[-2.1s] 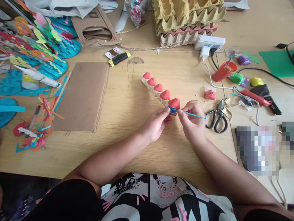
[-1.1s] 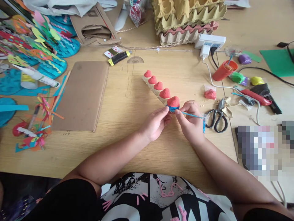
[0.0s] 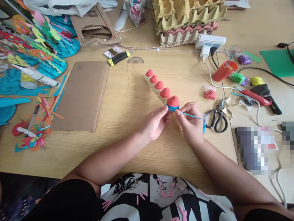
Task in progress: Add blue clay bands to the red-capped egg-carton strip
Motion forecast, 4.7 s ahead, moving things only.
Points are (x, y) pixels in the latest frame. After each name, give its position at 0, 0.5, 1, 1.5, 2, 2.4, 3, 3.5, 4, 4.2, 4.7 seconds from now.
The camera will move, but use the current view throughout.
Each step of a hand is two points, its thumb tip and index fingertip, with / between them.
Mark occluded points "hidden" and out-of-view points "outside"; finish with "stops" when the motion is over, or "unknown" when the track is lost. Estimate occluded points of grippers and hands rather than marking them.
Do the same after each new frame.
red-capped egg-carton strip: (160, 88) (164, 89) (165, 89) (167, 89) (166, 89) (164, 87) (167, 88) stops
thin blue sculpting tool: (187, 115) (188, 116) (189, 115) (190, 116) (190, 113) (187, 109) (186, 109) (187, 109) (188, 110) (188, 110) (186, 108)
left hand: (169, 104)/(169, 109) (170, 105)/(169, 110) (170, 105)/(169, 110) (170, 105)/(171, 111) (169, 105)/(168, 109) (161, 103)/(166, 103) (160, 104)/(166, 103) stops
right hand: (176, 110)/(179, 114) (177, 111)/(180, 115) (178, 110)/(181, 115) (178, 111)/(181, 115) (179, 110)/(183, 113) (183, 107)/(184, 110) (179, 107)/(180, 110) (178, 107)/(180, 110) (179, 107)/(180, 112) (178, 108)/(180, 111) (181, 105)/(181, 109)

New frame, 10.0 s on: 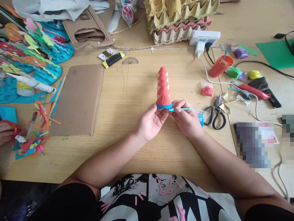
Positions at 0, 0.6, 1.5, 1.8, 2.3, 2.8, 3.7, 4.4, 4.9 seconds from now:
red-capped egg-carton strip: (164, 88) (165, 89) (164, 89) (165, 89) (165, 90) (163, 93) (164, 97) stops
thin blue sculpting tool: (182, 109) (186, 107) (181, 108) (181, 108) (184, 105) (180, 111) (180, 107) (188, 107) (177, 123)
left hand: (157, 103)/(161, 101) (158, 104)/(164, 103) (161, 104)/(165, 104) (162, 104)/(166, 105) (163, 106)/(163, 103) (155, 102)/(158, 107) (154, 99)/(158, 98) (152, 98)/(154, 96) (151, 97)/(154, 101)
right hand: (175, 108)/(178, 111) (176, 106)/(180, 109) (175, 106)/(179, 109) (178, 106)/(180, 109) (180, 102)/(182, 105) (171, 107)/(173, 110) (175, 101)/(180, 106) (179, 101)/(183, 105) (167, 119)/(172, 122)

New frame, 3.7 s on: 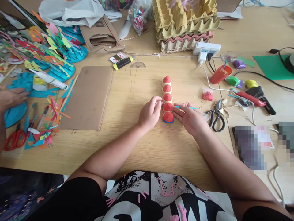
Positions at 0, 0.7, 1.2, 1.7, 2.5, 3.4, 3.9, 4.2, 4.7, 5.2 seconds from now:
thin blue sculpting tool: (186, 107) (192, 108) (185, 120) (173, 138) (173, 142) stops
small plastic bag of blue clay: (203, 119) (203, 119) (203, 119) (203, 119) (195, 117) (181, 126) (182, 125) (175, 123) (176, 126) (179, 131)
left hand: (160, 101)/(163, 100) (158, 99)/(159, 97) (157, 98)/(160, 102) (156, 98)/(161, 100) (159, 102)/(159, 98) (171, 123)/(169, 124) (170, 127)/(168, 130) (172, 129)/(173, 133) (176, 134)/(171, 135) (171, 127)/(167, 130)
right hand: (180, 103)/(183, 108) (183, 103)/(186, 107) (172, 118)/(176, 122) (166, 141)/(168, 142) (190, 119)/(196, 109) (177, 126)/(173, 119) (178, 131)/(182, 130) (171, 131)/(173, 130) (176, 132)/(174, 133) (175, 132)/(174, 135)

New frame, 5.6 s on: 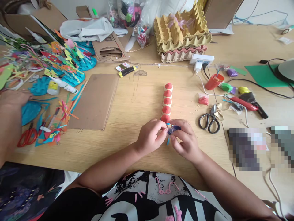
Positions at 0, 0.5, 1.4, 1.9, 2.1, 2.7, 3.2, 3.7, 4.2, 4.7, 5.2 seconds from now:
small plastic bag of blue clay: (173, 129) (175, 128) (176, 130) (175, 133) (176, 132) (177, 132) (178, 132) (177, 131) (179, 132) (183, 125) (175, 129)
small piece of blue clay: hidden hidden hidden hidden hidden hidden hidden hidden hidden (151, 115) (159, 114)
left hand: (166, 128)/(165, 131) (166, 124)/(165, 124) (170, 134)/(173, 125) (171, 135)/(171, 130) (171, 136)/(172, 131) (170, 136)/(173, 132) (171, 136)/(173, 134) (171, 135)/(173, 130) (169, 138)/(172, 131) (152, 117)/(154, 115) (168, 131)/(161, 112)
right hand: (171, 135)/(171, 135) (170, 132)/(172, 123) (172, 132)/(175, 129) (172, 131)/(174, 129) (174, 133)/(170, 128) (172, 134)/(175, 131) (172, 135)/(176, 132) (173, 134)/(175, 129) (169, 134)/(177, 132) (178, 125)/(184, 125) (174, 131)/(174, 126)

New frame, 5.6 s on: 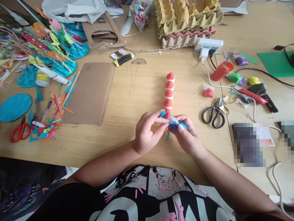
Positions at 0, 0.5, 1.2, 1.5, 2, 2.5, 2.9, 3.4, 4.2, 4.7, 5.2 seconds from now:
small plastic bag of blue clay: (176, 124) (177, 123) (176, 125) (174, 125) (173, 130) (174, 131) (172, 126) (172, 129) (170, 131) (189, 121) hidden
small piece of blue clay: (162, 114) (164, 118) (170, 123) (159, 110) (165, 118) (163, 114) (159, 107) (158, 113) (160, 116) (164, 108) (172, 121)
left hand: (167, 124)/(165, 110) (170, 127)/(169, 113) (170, 126)/(173, 119) (169, 130)/(161, 108) (167, 124)/(168, 113) (169, 124)/(165, 112) (168, 122)/(161, 107) (165, 122)/(160, 112) (168, 125)/(163, 115) (152, 106)/(165, 109) (150, 104)/(171, 121)
right hand: (178, 126)/(175, 121) (181, 121)/(177, 119) (176, 125)/(172, 121) (177, 129)/(174, 122) (171, 130)/(171, 127) (175, 126)/(174, 127) (176, 120)/(175, 121) (175, 123)/(174, 125) (172, 125)/(174, 127) (189, 116)/(192, 120) (171, 128)/(169, 116)

